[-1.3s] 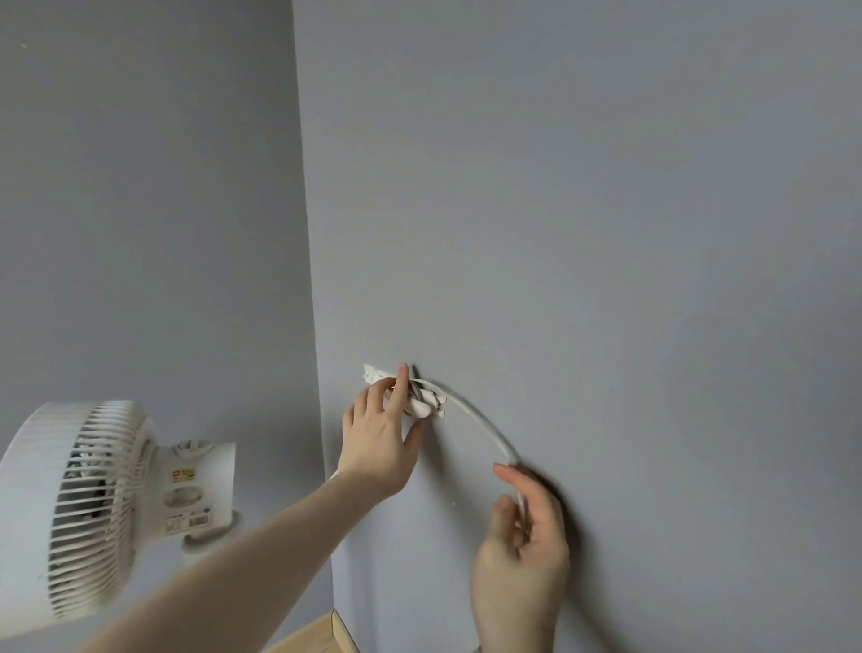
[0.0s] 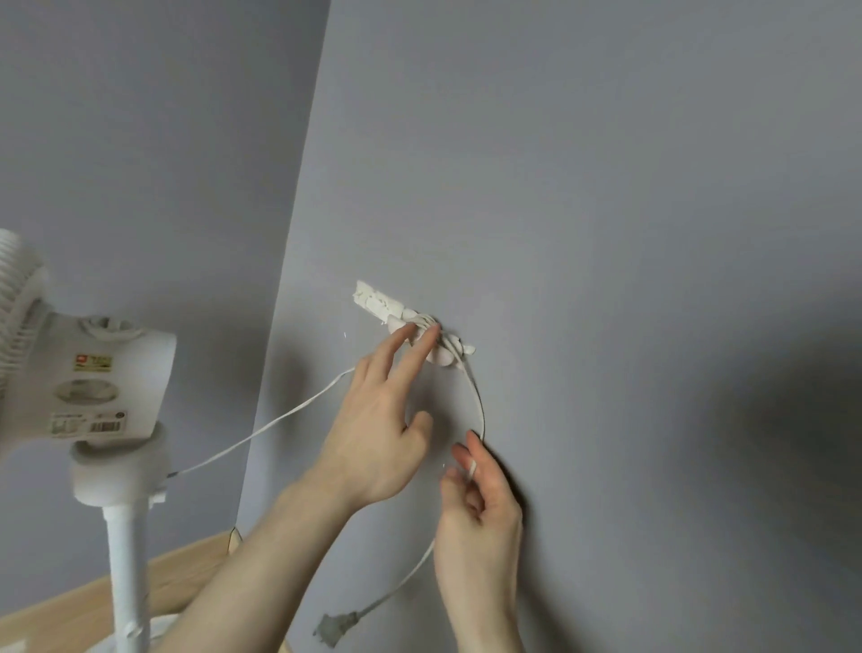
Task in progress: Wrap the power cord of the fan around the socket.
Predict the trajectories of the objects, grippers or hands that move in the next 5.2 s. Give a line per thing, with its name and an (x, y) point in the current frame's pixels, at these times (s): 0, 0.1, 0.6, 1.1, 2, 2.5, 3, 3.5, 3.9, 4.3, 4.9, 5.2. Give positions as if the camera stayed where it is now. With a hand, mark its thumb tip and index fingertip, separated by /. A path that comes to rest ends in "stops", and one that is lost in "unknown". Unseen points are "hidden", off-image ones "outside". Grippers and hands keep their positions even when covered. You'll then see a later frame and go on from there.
white fan power cord with plug: (465, 369) (465, 372) (450, 377) (425, 379) (399, 361) (412, 321) (420, 312) (444, 344) (491, 381) (481, 373) (461, 374) (460, 372)
left hand: (415, 420)/(435, 327) (412, 415)/(442, 330) (397, 391)/(435, 331) (327, 397)/(355, 385) (337, 342)/(355, 318) (392, 273)/(414, 250) (401, 249)/(408, 252) (472, 303)/(444, 318) (508, 343)/(480, 364) (406, 351)/(433, 309) (429, 354)/(433, 329) (412, 339)/(433, 332)
right hand: (449, 469)/(461, 429) (443, 472)/(457, 430) (416, 489)/(429, 435) (361, 421)/(379, 393) (406, 414)/(432, 369) (456, 423)/(488, 377) (493, 434)/(524, 390) (490, 411)/(484, 382) (474, 413)/(460, 408) (478, 445)/(460, 435) (411, 439)/(427, 429) (397, 438)/(449, 419)

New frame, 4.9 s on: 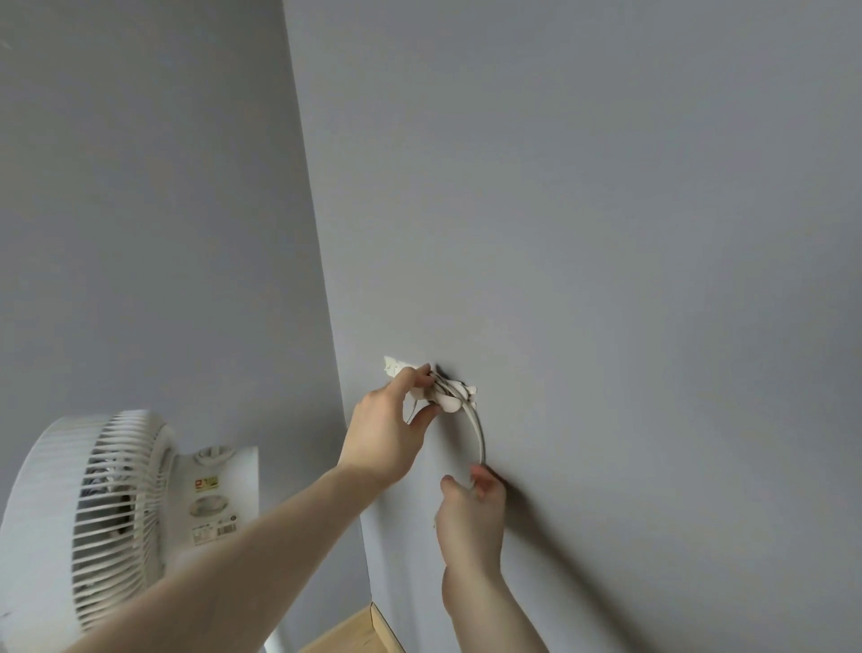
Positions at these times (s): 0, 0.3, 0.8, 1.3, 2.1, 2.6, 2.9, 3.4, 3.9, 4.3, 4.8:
white fan power cord with plug: (470, 412) (473, 411) (463, 422) (438, 415) (434, 380) (437, 380) (462, 373) (452, 392) (433, 379) (439, 379) (438, 389)
left hand: (436, 403)/(432, 381) (417, 396)/(431, 384) (359, 429)/(378, 416) (378, 438)/(407, 428) (380, 344)/(402, 341) (406, 351)/(442, 335) (450, 403)/(473, 403) (441, 464)/(459, 432) (428, 472)/(463, 422) (438, 468)/(450, 426) (429, 493)/(453, 429)
right hand: (439, 482)/(461, 469) (426, 485)/(474, 454) (407, 475)/(431, 429) (403, 450)/(415, 410) (450, 465)/(468, 419) (490, 477)/(504, 429) (494, 467)/(511, 420) (505, 465)/(516, 418) (498, 466)/(510, 421) (501, 467)/(510, 423) (500, 471)/(504, 427)

